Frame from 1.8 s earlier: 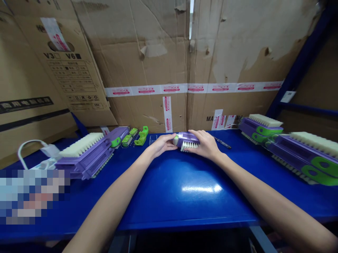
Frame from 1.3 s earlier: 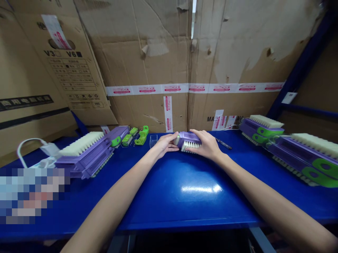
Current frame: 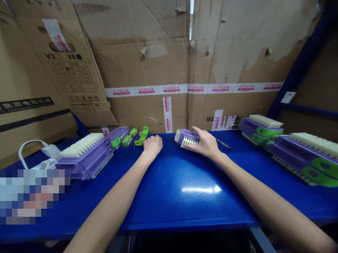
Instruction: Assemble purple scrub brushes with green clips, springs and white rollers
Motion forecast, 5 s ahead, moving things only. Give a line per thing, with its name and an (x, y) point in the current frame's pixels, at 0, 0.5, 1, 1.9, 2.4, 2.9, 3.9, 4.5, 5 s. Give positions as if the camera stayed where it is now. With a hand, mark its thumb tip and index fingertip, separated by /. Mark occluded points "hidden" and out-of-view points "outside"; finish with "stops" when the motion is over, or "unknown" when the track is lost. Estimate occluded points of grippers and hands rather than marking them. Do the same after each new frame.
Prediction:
clear plastic cover: hidden (166, 141) (167, 141) (173, 141) (174, 142) (174, 145) (173, 142) (171, 142) hidden
left hand: (161, 139)/(157, 140) (167, 145)/(166, 136) (167, 141)/(165, 134) (174, 136)/(171, 131) (176, 138)/(180, 136) (178, 136)/(179, 138) (181, 137)/(178, 136) (177, 135)/(173, 134) (171, 134)/(168, 134)
right hand: (186, 145)/(192, 128) (185, 146)/(191, 128) (185, 148)/(188, 129) (185, 150)/(188, 130) (186, 151)/(187, 131) (183, 154)/(184, 133) (182, 151)/(184, 130) (188, 146)/(189, 130) (186, 151)/(189, 128)

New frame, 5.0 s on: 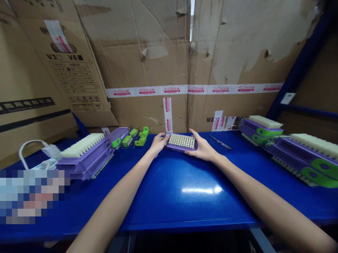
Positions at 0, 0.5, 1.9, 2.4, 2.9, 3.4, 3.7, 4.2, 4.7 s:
purple scrub brush with white bristles: (182, 143) (184, 143) (184, 145) (169, 138) (165, 136) (156, 137) stops
left hand: (171, 134)/(168, 134) (171, 138)/(172, 135) (190, 148)/(183, 138) (171, 141)/(168, 134) (168, 140)/(160, 130) (161, 140)/(152, 132) (161, 138)/(151, 133) (161, 141)/(151, 133) (163, 141)/(152, 131)
right hand: (186, 152)/(189, 129) (187, 149)/(193, 129) (193, 137)/(192, 131) (191, 141)/(188, 135) (189, 144)/(186, 135) stops

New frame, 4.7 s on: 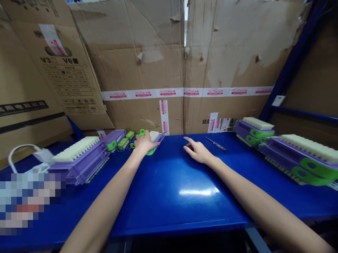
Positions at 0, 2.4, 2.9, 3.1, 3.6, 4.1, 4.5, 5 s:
purple scrub brush with white bristles: (153, 140) (110, 133) stops
purple scrub brush with white bristles: (79, 156) hidden hidden (74, 149) (127, 151) (170, 151) (178, 148) (178, 147)

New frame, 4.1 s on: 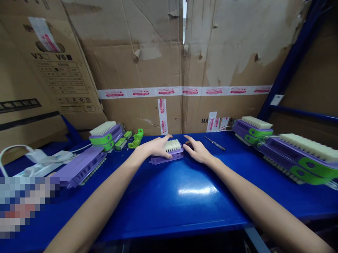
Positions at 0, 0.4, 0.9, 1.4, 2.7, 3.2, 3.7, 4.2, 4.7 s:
purple scrub brush with white bristles: (168, 151) (176, 148) (176, 146) (176, 145) (173, 144) (179, 146) stops
green plastic clip: (135, 143) (135, 143) (136, 143) (137, 143) (180, 141) (191, 139) (193, 147) (192, 147) (194, 151)
left hand: (172, 158)/(172, 137) (182, 154)/(179, 138) (147, 138)/(140, 139) (144, 145)/(148, 142) (176, 146)/(180, 138) (176, 149)/(176, 140) (174, 149)/(174, 140) stops
right hand: (184, 146)/(182, 136) (183, 149)/(184, 134) (183, 146)/(184, 134) (184, 145)/(185, 134) (180, 146)/(179, 132) (192, 133)/(193, 127) (196, 134)/(194, 135) (195, 137)/(194, 138) (192, 137)/(195, 135)

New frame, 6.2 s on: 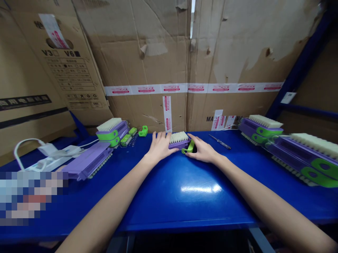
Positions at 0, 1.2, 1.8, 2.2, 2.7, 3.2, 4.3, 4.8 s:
green plastic clip: (189, 148) (192, 145) (193, 149) (194, 148) (195, 147) (195, 147) (194, 151) (194, 151)
left hand: (178, 149)/(172, 134) (176, 153)/(174, 136) (176, 156)/(177, 138) (175, 156)/(176, 137) stops

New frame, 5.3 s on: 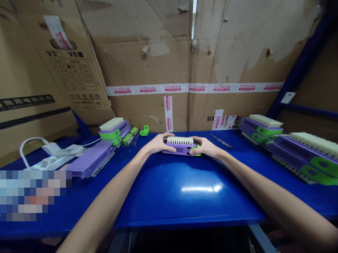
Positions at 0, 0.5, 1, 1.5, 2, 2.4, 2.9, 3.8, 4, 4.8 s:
left hand: (176, 152)/(176, 136) (177, 148)/(175, 134) (176, 147)/(174, 132) (176, 146)/(172, 131) (178, 147)/(172, 130) (179, 146)/(172, 131) (181, 147)/(173, 131) (181, 146)/(173, 132) (181, 146)/(173, 132) (184, 148)/(175, 131)
right hand: (189, 154)/(186, 140) (188, 151)/(185, 138) (190, 151)/(184, 136) (188, 149)/(186, 134) (188, 149)/(186, 135) (187, 148)/(186, 138) (186, 148)/(187, 135) (188, 147)/(189, 132) stops

